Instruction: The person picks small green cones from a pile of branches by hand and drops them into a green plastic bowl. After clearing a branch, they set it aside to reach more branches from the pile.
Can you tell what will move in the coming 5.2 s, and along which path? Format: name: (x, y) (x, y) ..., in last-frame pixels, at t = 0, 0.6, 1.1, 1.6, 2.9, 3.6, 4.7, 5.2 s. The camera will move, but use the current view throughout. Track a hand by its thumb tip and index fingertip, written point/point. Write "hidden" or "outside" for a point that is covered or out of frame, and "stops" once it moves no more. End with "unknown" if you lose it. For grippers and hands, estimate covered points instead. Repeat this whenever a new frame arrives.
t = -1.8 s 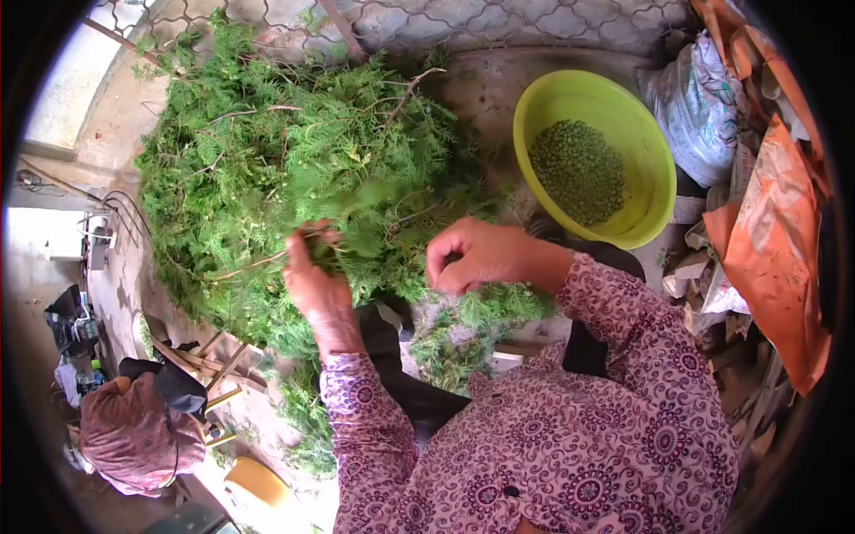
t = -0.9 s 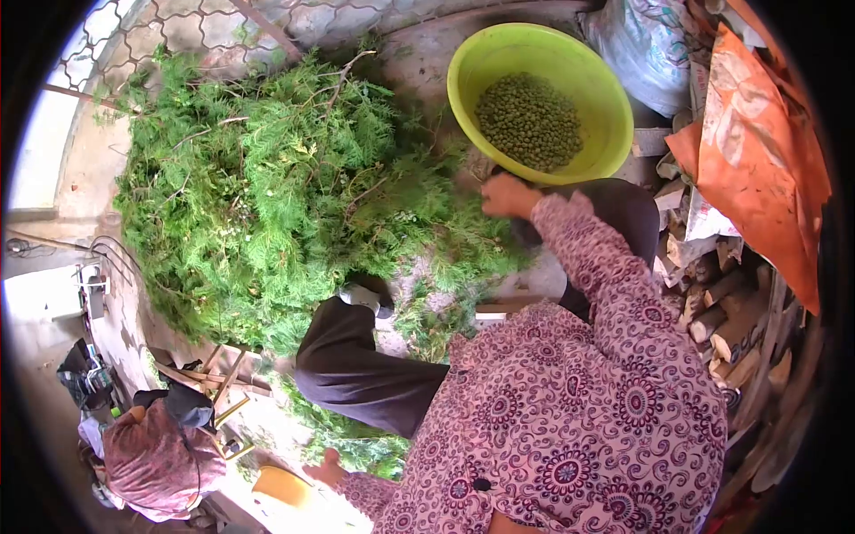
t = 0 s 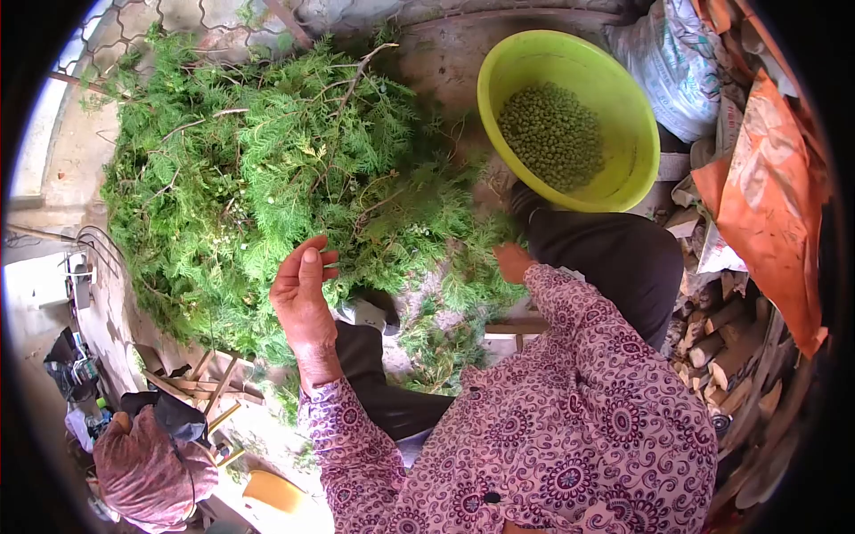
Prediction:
bushy cypress branch: (473, 264) (473, 264) (473, 264) (473, 264) (345, 193) (343, 195) (347, 208) (353, 201)
left hand: (310, 250)/(318, 238) (323, 259)/(326, 246) (335, 244)/(342, 234) (339, 248)/(344, 236) (397, 240)/(382, 231) (357, 203)/(363, 212) (366, 208)/(364, 220) (371, 218)/(376, 215)
right hand: (503, 267)/(497, 247) (491, 215)/(495, 203) (485, 210)/(482, 212) (476, 222)/(479, 219) (358, 220)/(362, 217) (406, 168)/(403, 150) (404, 243)/(413, 236) (399, 258)/(412, 252)

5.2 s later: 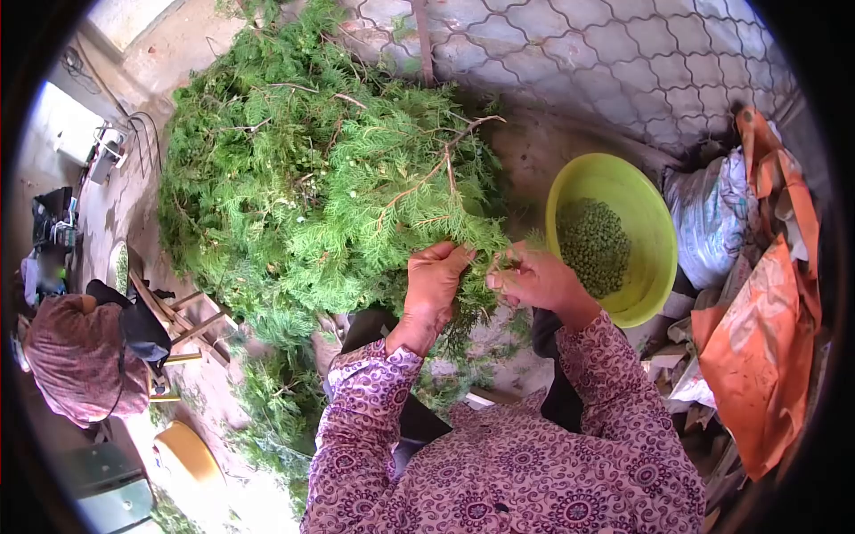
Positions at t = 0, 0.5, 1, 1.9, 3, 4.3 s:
bushy cypress branch: (448, 230) (417, 230) (430, 226) (441, 224) (469, 235) (463, 249)
left hand: (472, 247)/(476, 247) (432, 227)/(434, 232) (449, 231)/(453, 234) (435, 221)/(458, 219) (459, 229)/(469, 239) (457, 238)/(467, 237)
right hand: (486, 284)/(491, 285) (506, 273)/(490, 261) (468, 264)/(489, 247) (545, 250)/(538, 257) (491, 258)/(496, 233) (504, 268)/(485, 260)

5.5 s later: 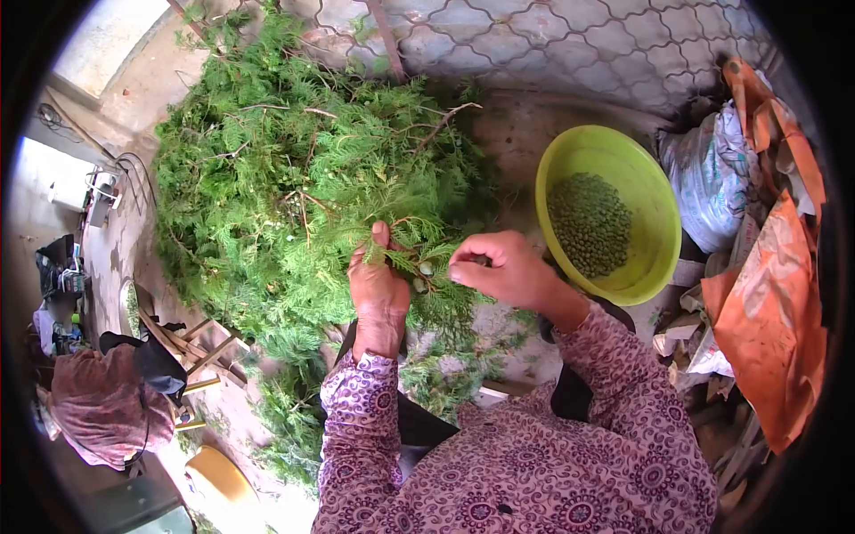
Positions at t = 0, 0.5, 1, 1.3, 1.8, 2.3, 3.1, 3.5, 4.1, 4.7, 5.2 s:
bushy cypress branch: (390, 248) (422, 238) (397, 237) (398, 235) (409, 238) (404, 250) (288, 282) (242, 466) hidden hidden hidden
left hand: (377, 225)/(381, 233) (438, 238)/(441, 239) (419, 233)/(417, 243) (424, 237)/(423, 243) (410, 233)/(414, 229) (377, 234)/(394, 243) (261, 296)/(273, 289) (237, 470)/(232, 467) (299, 291)/(296, 288) (383, 227)/(371, 227) (376, 224)/(372, 239)
right hand: (458, 272)/(458, 271) (454, 262)/(461, 257) (486, 237)/(476, 247) (444, 290)/(461, 273) (491, 253)/(488, 246) (575, 180)/(576, 172) (553, 198)/(562, 198) (571, 203)/(579, 204) (563, 210)/(570, 209) (555, 220)/(563, 215) (551, 225)/(558, 220)

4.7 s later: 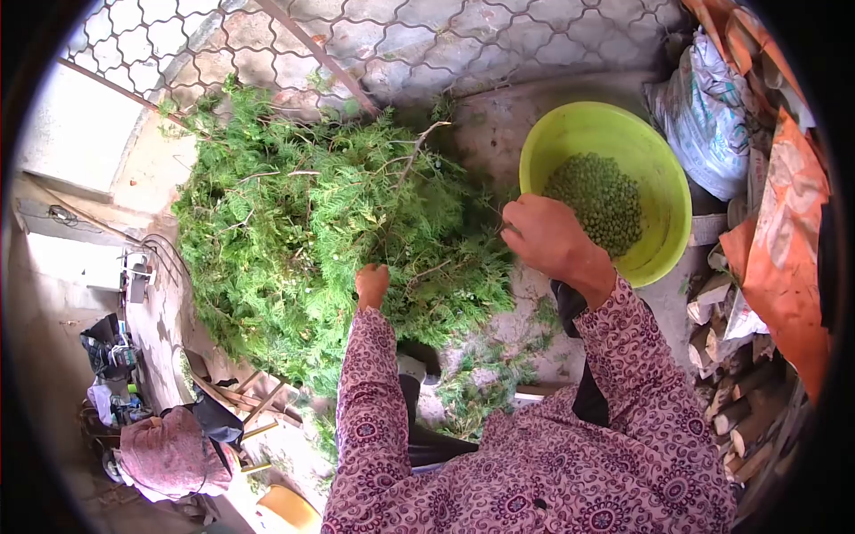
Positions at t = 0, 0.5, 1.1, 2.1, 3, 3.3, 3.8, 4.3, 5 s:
cypress branch with long brown stem: (438, 272) (438, 272) (438, 272) (441, 336) (419, 293) (410, 233) (377, 294) (353, 302) (365, 302)
left hand: (384, 264)/(376, 265) (370, 266)/(373, 279) (410, 276)/(401, 264) (396, 350)/(404, 359) (349, 308)/(336, 292) (423, 302)/(410, 278) (380, 301)/(390, 297) (342, 293)/(352, 293) (373, 298)/(373, 297)
right hand: (511, 234)/(519, 226) (509, 240)/(516, 232) (507, 247)/(516, 239) (478, 297)/(469, 274) (438, 296)/(447, 289) (409, 271)/(421, 260) (384, 271)/(389, 269) (391, 285)/(384, 262) (403, 298)/(404, 293)

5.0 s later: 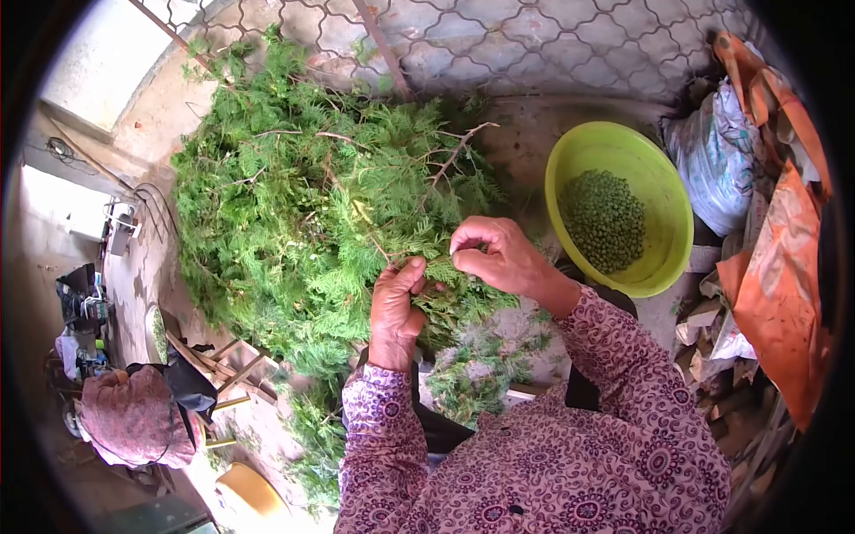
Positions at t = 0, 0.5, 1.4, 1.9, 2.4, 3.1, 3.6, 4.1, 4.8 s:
left hand: (419, 258)/(417, 258) (392, 251)/(395, 258) (429, 267)/(427, 264) (403, 260)/(393, 268) (416, 266)/(406, 264) (406, 264)/(395, 265) (413, 259)/(401, 259) (399, 259)/(388, 267) (401, 259)/(392, 265)
right hand: (460, 259)/(460, 256) (472, 269)/(466, 271) (463, 265)/(467, 261) (464, 245)/(460, 259) (462, 251)/(464, 258) (466, 242)/(465, 249) (467, 260)/(463, 262) (489, 212)/(486, 211) (461, 244)/(458, 247)

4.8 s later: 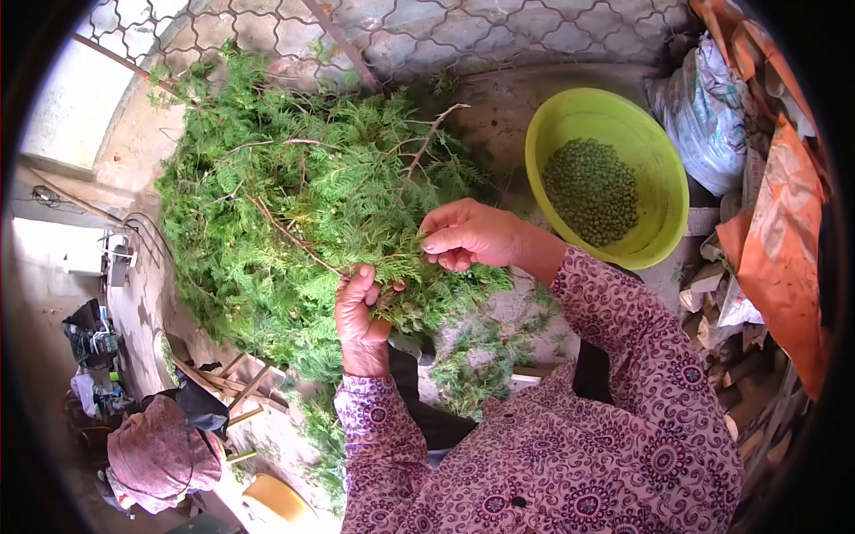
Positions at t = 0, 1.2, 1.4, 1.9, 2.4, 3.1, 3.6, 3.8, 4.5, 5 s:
cypress branch with long brown stem: (366, 270) (368, 265) (374, 264) (371, 271) (370, 258) (384, 246) (385, 248) (381, 252) (385, 255) (399, 262)
left hand: (368, 266)/(362, 273) (371, 262)/(365, 266) (380, 258)/(370, 261) (379, 259)/(373, 265) (366, 245)/(371, 242) (397, 239)/(389, 230) (407, 243)/(397, 234) (398, 245)/(389, 236) (405, 252)/(399, 240) (418, 263)/(410, 248)
right hand: (427, 243)/(426, 247) (424, 231)/(427, 237) (428, 240)/(430, 241) (510, 159)/(515, 159) (536, 172)/(534, 169) (449, 266)/(453, 257) (484, 292)/(484, 295) (483, 256)/(480, 267) (432, 265)/(436, 254) (447, 279)/(456, 289)

